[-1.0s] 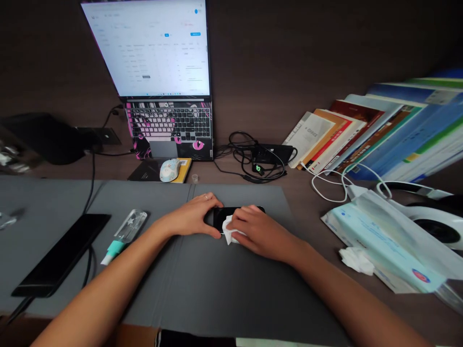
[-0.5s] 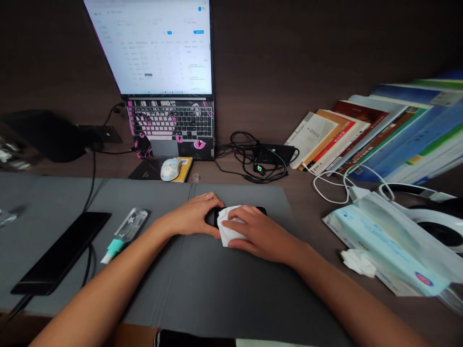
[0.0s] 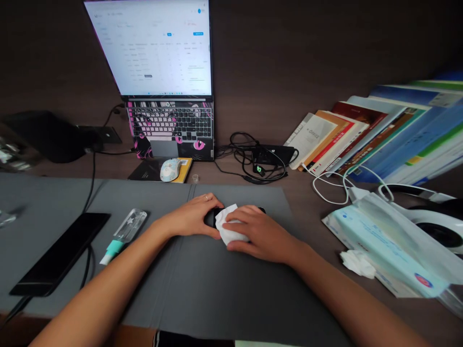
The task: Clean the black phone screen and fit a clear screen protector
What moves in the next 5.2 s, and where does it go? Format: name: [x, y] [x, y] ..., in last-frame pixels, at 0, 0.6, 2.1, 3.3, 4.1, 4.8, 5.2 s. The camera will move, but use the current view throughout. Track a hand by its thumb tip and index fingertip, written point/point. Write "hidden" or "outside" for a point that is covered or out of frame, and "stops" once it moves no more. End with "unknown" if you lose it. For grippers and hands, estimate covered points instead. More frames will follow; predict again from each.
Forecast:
white cleaning wipe: [229, 224] [231, 224] [227, 219] [225, 228] [236, 228] [232, 218] [236, 216]
left hand: [223, 238]/[225, 212] [223, 239]/[224, 211] [218, 238]/[223, 212] [223, 217]/[228, 203] [229, 224]/[241, 209] [234, 224]/[239, 206] [242, 239]/[247, 227]
right hand: [229, 249]/[223, 229] [227, 244]/[228, 232] [223, 247]/[220, 220] [220, 254]/[217, 227] [242, 212]/[236, 212] [263, 187]/[258, 191] [261, 188]/[257, 192]

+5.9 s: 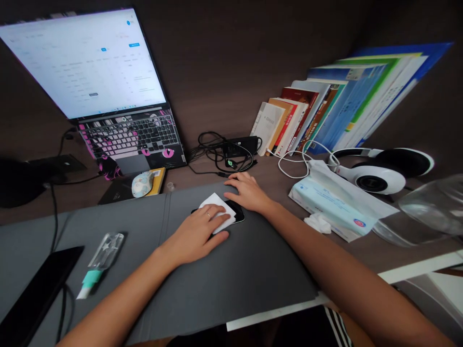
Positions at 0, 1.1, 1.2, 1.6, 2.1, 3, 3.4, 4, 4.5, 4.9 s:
white cleaning wipe: [218, 210] [224, 208] [229, 212] [229, 216] [227, 214] [227, 210] [218, 205] [229, 207] [208, 204] [224, 207]
left hand: [227, 233]/[233, 218] [230, 231]/[239, 217] [232, 234]/[242, 220] [232, 234]/[240, 220] [229, 231]/[237, 218] [232, 242]/[242, 217] [228, 231]/[233, 208] [243, 245]/[247, 212] [231, 222]/[222, 214] [241, 240]/[242, 210]
right hand: [225, 193]/[223, 185] [243, 225]/[229, 200] [243, 226]/[229, 201] [243, 227]/[230, 201] [242, 226]/[229, 202] [244, 225]/[231, 200] [244, 223]/[231, 200] [245, 222]/[231, 198] [249, 219]/[232, 196] [248, 218]/[232, 196]

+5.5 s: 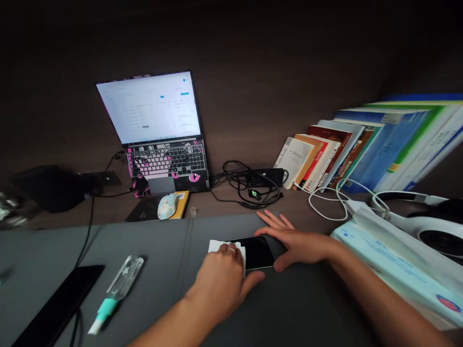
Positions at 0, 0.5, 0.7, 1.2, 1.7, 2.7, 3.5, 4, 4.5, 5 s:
white cleaning wipe: [226, 252] [214, 249] [226, 243] [257, 250] [224, 241] [215, 272] [229, 254] [246, 246] [267, 246] [244, 262]
black smartphone with silver edge: [247, 254] [246, 254] [246, 255] [239, 256] [248, 252] [241, 256] [243, 255] [246, 254] [238, 257] [239, 253]
left hand: [259, 273]/[239, 261] [254, 269]/[229, 246] [259, 279]/[242, 244] [274, 298]/[277, 263] [240, 254]/[234, 252] [215, 271]/[210, 289] [231, 254]/[223, 269] [242, 253]/[240, 265] [266, 255]/[266, 260] [241, 271]/[241, 279]
right hand: [274, 270]/[255, 238] [273, 268]/[255, 238] [274, 271]/[255, 239] [275, 278]/[252, 226] stops

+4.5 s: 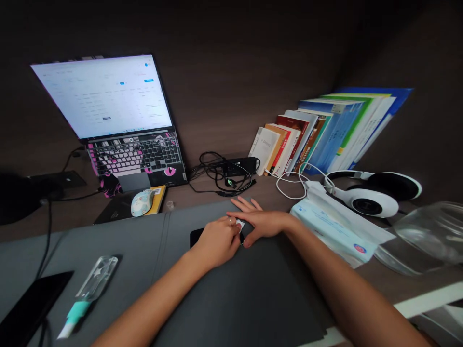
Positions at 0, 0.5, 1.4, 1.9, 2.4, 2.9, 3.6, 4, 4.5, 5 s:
white cleaning wipe: [239, 226] [219, 242] [205, 230] [245, 225] [226, 239] [182, 217] stops
left hand: [238, 233]/[239, 237] [216, 250]/[217, 257] [202, 238]/[203, 248] [243, 235]/[240, 239] [224, 249]/[223, 257] [180, 224]/[183, 227] [173, 222]/[178, 222] [178, 223]/[181, 227] [180, 224]/[184, 229] [181, 220]/[182, 216]
right hand: [244, 250]/[227, 213] [242, 250]/[227, 213] [242, 249]/[227, 212] [243, 248]/[227, 212] [242, 248]/[227, 213] [243, 248]/[226, 212] [195, 256]/[185, 231] [191, 259]/[186, 236] [190, 259]/[187, 236] [199, 267]/[191, 235]

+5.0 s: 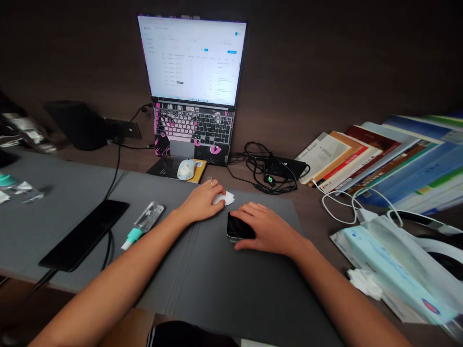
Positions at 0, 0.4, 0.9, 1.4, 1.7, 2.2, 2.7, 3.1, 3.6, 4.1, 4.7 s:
white cleaning wipe: [225, 199] [225, 199] [225, 200] [245, 227] [221, 198] [248, 233] [256, 231] [253, 218] [255, 218] [259, 226] [274, 238]
clear screen protector: [250, 224] [253, 219] [265, 205] [269, 207] stops
left hand: [222, 200]/[224, 197] [223, 200]/[223, 196] [223, 203]/[224, 202] [242, 226]/[239, 230] [220, 196]/[219, 200] [244, 230]/[240, 234] [254, 232]/[252, 233] [254, 241]/[256, 223] [258, 246]/[258, 224] [259, 251]/[262, 232] [265, 276]/[280, 248]
right hand: [234, 249]/[231, 218] [246, 222]/[243, 222] [264, 195]/[258, 192] [272, 218]/[263, 215] [272, 215]/[264, 214] [282, 213]/[282, 222] [274, 220]/[274, 230] [272, 219]/[273, 229] [269, 215]/[270, 228] stops

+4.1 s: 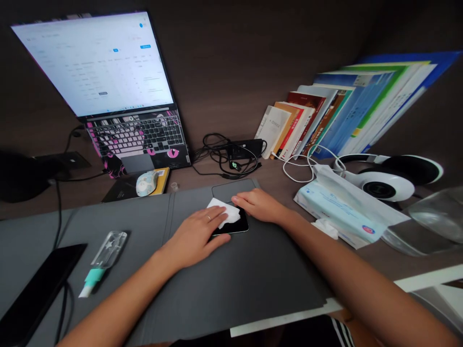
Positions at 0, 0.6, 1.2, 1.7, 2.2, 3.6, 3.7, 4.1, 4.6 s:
white cleaning wipe: [225, 212] [238, 218] [216, 220] [217, 211] [201, 229] [230, 216] [219, 216] [232, 214] [211, 215]
left hand: [228, 236]/[230, 216] [236, 257]/[246, 226] [201, 214]/[202, 207] [199, 237]/[200, 212] [205, 232]/[200, 216] [195, 212]/[204, 216] [195, 212]/[204, 216] [194, 212]/[203, 217] [196, 206]/[205, 206]
right hand: [232, 198]/[238, 210] [232, 199]/[240, 210] [224, 228]/[217, 228] [219, 234]/[212, 219] [213, 263]/[197, 240] [227, 218]/[232, 223] [223, 228]/[218, 227] [228, 217]/[236, 221] [216, 249]/[203, 217]

